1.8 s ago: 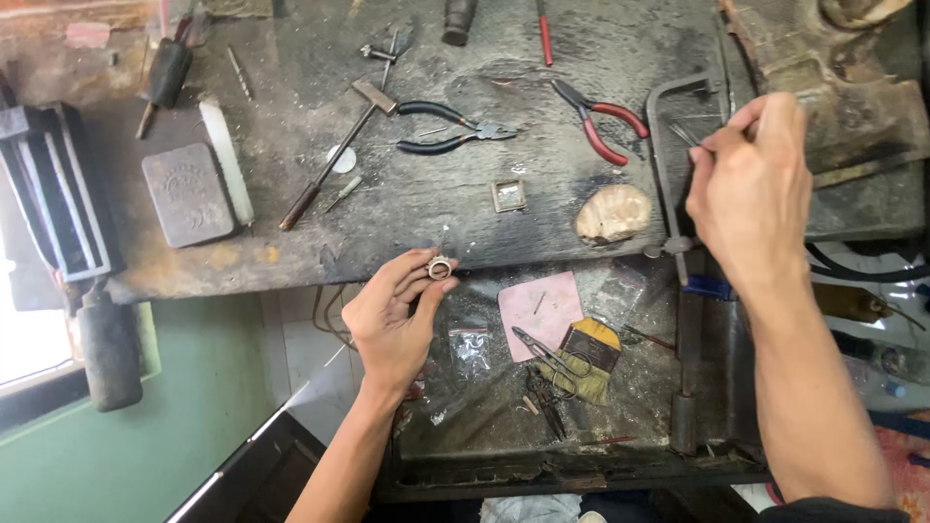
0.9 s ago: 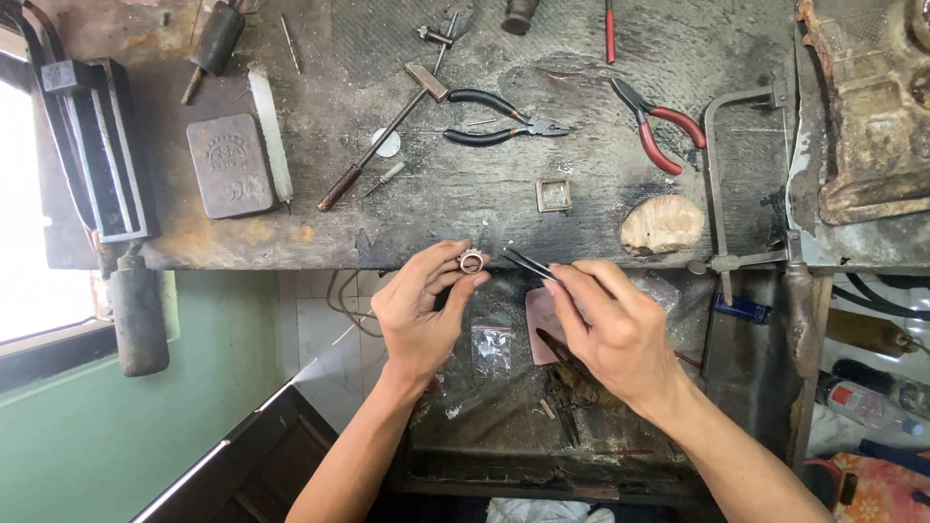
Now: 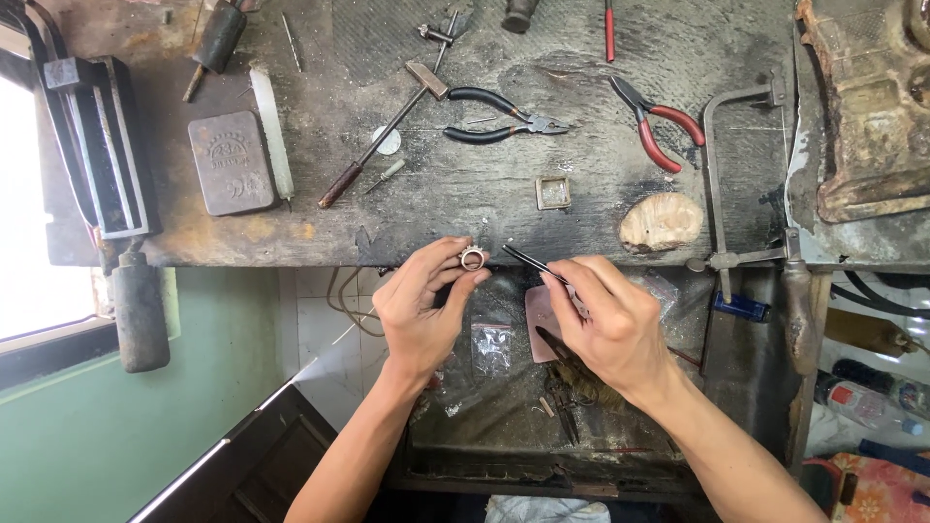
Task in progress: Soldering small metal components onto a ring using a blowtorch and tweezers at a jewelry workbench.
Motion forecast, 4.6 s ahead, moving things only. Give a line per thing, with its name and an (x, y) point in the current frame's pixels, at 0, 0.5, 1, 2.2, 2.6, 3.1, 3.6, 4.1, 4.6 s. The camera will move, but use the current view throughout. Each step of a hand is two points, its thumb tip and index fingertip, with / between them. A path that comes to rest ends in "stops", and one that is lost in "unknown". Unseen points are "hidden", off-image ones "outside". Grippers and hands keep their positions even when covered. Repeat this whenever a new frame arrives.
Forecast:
metal tweezers: (546, 270) (601, 224) (580, 219) (528, 291) stops
left hand: (477, 267)/(460, 244) (478, 266)/(461, 243) (476, 266)/(459, 243) (484, 268)/(474, 252) stops
right hand: (553, 276)/(548, 268) (600, 220)/(600, 222) (577, 213)/(576, 216) (527, 290)/(523, 285) (526, 291)/(522, 284) (533, 292)/(524, 285) (535, 290)/(521, 283) (535, 292)/(526, 288) (539, 290)/(531, 283)

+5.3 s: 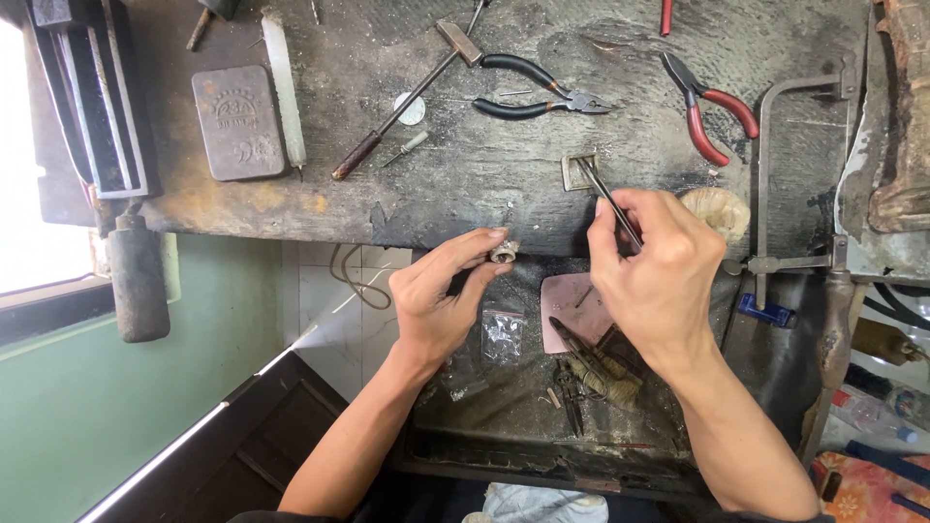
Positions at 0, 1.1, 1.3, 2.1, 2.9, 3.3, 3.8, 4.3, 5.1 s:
metal tweezers: (612, 205) (555, 280) (555, 280) (609, 201) (549, 268) (550, 266) (564, 265) (562, 269) (559, 274)
right hand: (611, 204)/(612, 202) (550, 281)/(551, 272) (549, 280)/(551, 273) (611, 200)/(606, 192) (573, 272)/(558, 267) (579, 267)/(558, 260) (594, 267)/(577, 264) (582, 272)/(569, 265) (577, 278)/(561, 268)

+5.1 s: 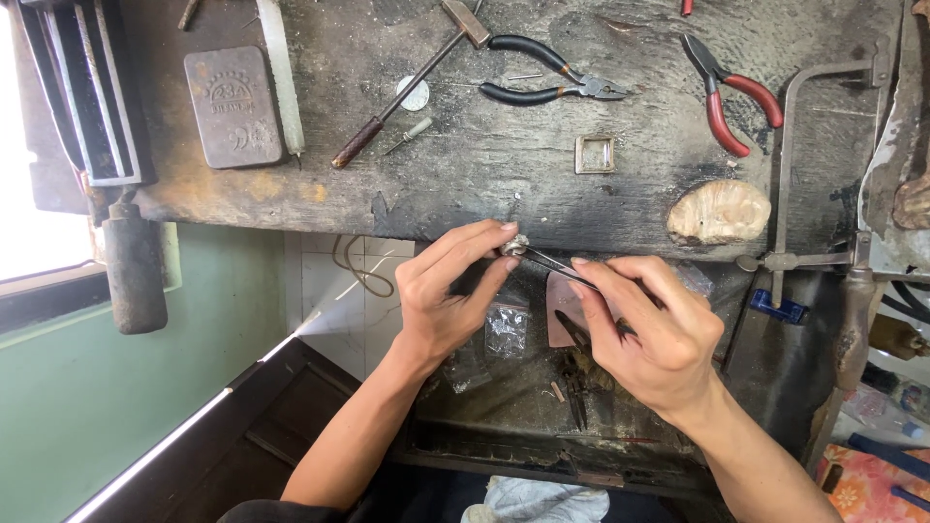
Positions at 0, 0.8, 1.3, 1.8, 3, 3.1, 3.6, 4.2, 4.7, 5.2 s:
silver ring: (514, 245) (516, 245) (513, 245) (514, 245) (516, 247) (516, 246) (530, 251) (526, 237) stops
metal tweezers: (567, 270) (568, 273) (577, 273) (573, 272) (577, 276) (578, 277) (720, 235) (913, 177) (904, 179) (904, 179)
left hand: (517, 252)/(517, 233) (515, 251)/(515, 232) (516, 252)/(516, 232) (515, 252)/(514, 232) (518, 254)/(516, 232) (518, 253)/(516, 231) (532, 261)/(530, 238) (521, 251)/(526, 200) (582, 256)/(546, 221) (582, 259)/(572, 230)
right hand: (585, 275)/(569, 264) (580, 276)/(564, 265) (571, 273)/(560, 277) (572, 280)/(559, 308) (571, 278)/(563, 279) (571, 277)/(560, 278) (767, 240)/(779, 210) (919, 201)/outside (579, 391)/(596, 368) (588, 379)/(595, 341)

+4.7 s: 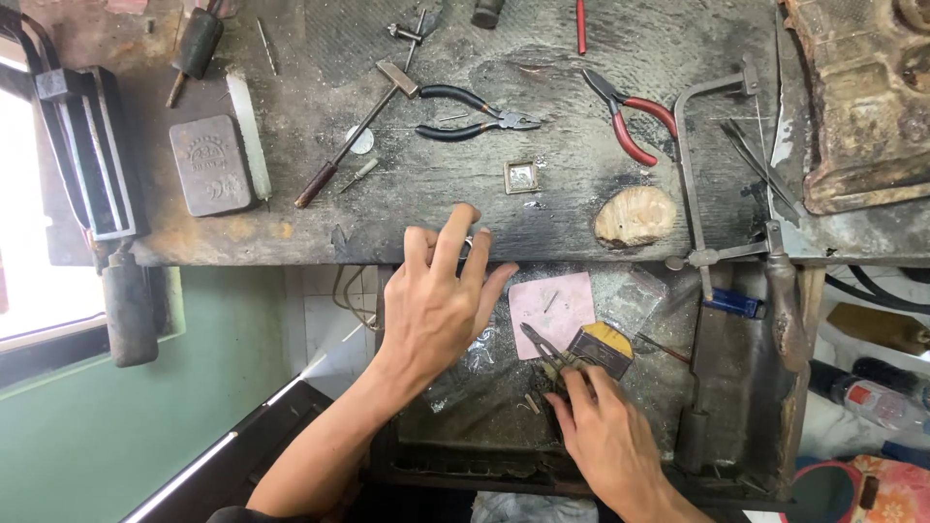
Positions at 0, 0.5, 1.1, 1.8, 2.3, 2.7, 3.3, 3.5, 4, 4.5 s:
small dark metal shears: (554, 359) (549, 357) (585, 345) (581, 350) (582, 353) (583, 377) (583, 372) (581, 367) (581, 349) (600, 357)
left hand: (516, 264)/(480, 236) (514, 267)/(500, 241) (526, 290)/(522, 281) (547, 327)/(544, 321) (546, 328)/(544, 319) (544, 336)/(553, 328) (549, 326)/(555, 324) (547, 323)/(554, 320) (540, 292)/(551, 286) (491, 241)/(498, 232)
right hand: (550, 399)/(566, 376) (557, 387)/(562, 349) (561, 362)/(585, 323) (540, 374)/(590, 363) (545, 368)/(592, 371) (537, 405)/(587, 400) (538, 397)/(585, 394) (537, 393)/(584, 390) (546, 378)/(577, 382) (561, 381)/(602, 388)

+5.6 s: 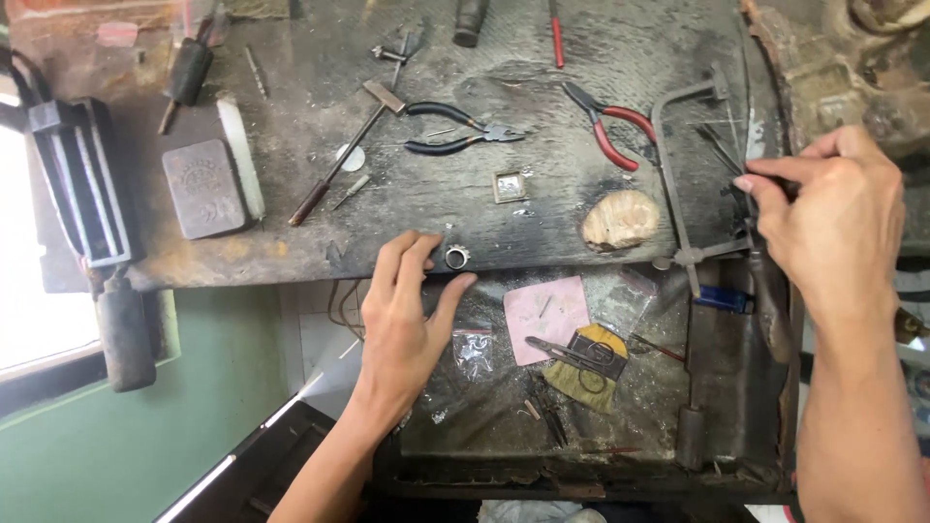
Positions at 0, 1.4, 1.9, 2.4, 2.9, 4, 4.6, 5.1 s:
metal tweezers: (731, 163) (542, 266) (531, 271) (528, 268) (536, 201) (499, 283) stops
left hand: (467, 275)/(441, 239) (466, 270)/(443, 244) (465, 269)/(441, 240) (463, 268)/(443, 242) (460, 271)/(445, 244) (463, 275)/(453, 256) stops
right hand: (745, 178)/(762, 155) (553, 277)/(551, 263) (538, 279)/(539, 269) (536, 276)/(533, 270) (539, 202)/(539, 199) (508, 290)/(511, 283) (505, 280)/(503, 281) (507, 282)/(505, 283)

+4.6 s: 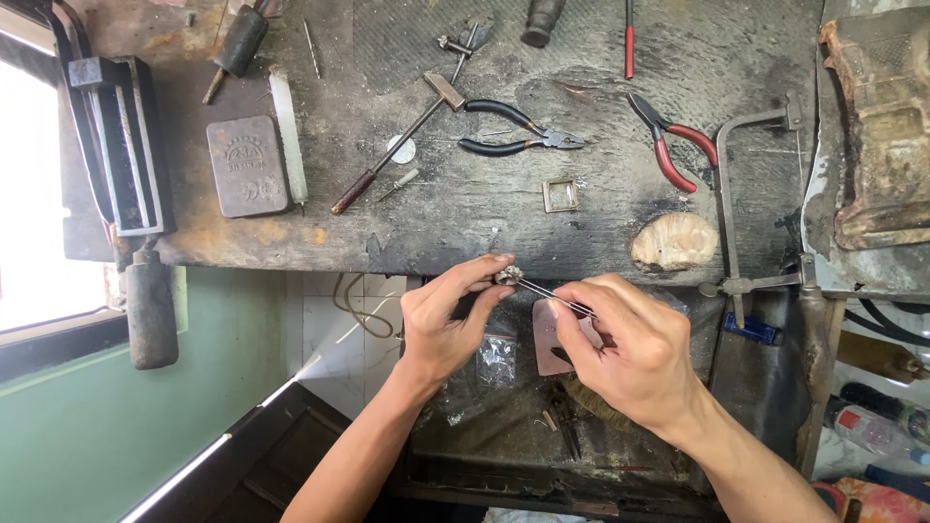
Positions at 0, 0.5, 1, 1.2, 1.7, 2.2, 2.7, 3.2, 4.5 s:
metal tweezers: (561, 301) (561, 302) (561, 301) (562, 301) (578, 302) (582, 264) (554, 262) (551, 278) (558, 268)
right hand: (559, 297)/(558, 298) (560, 299)/(559, 300) (563, 299)/(562, 303) (565, 298)/(561, 302) (580, 302)/(580, 297) (579, 264)/(582, 257) (574, 267)/(567, 262) (575, 281)/(568, 283) (587, 273)/(579, 267)

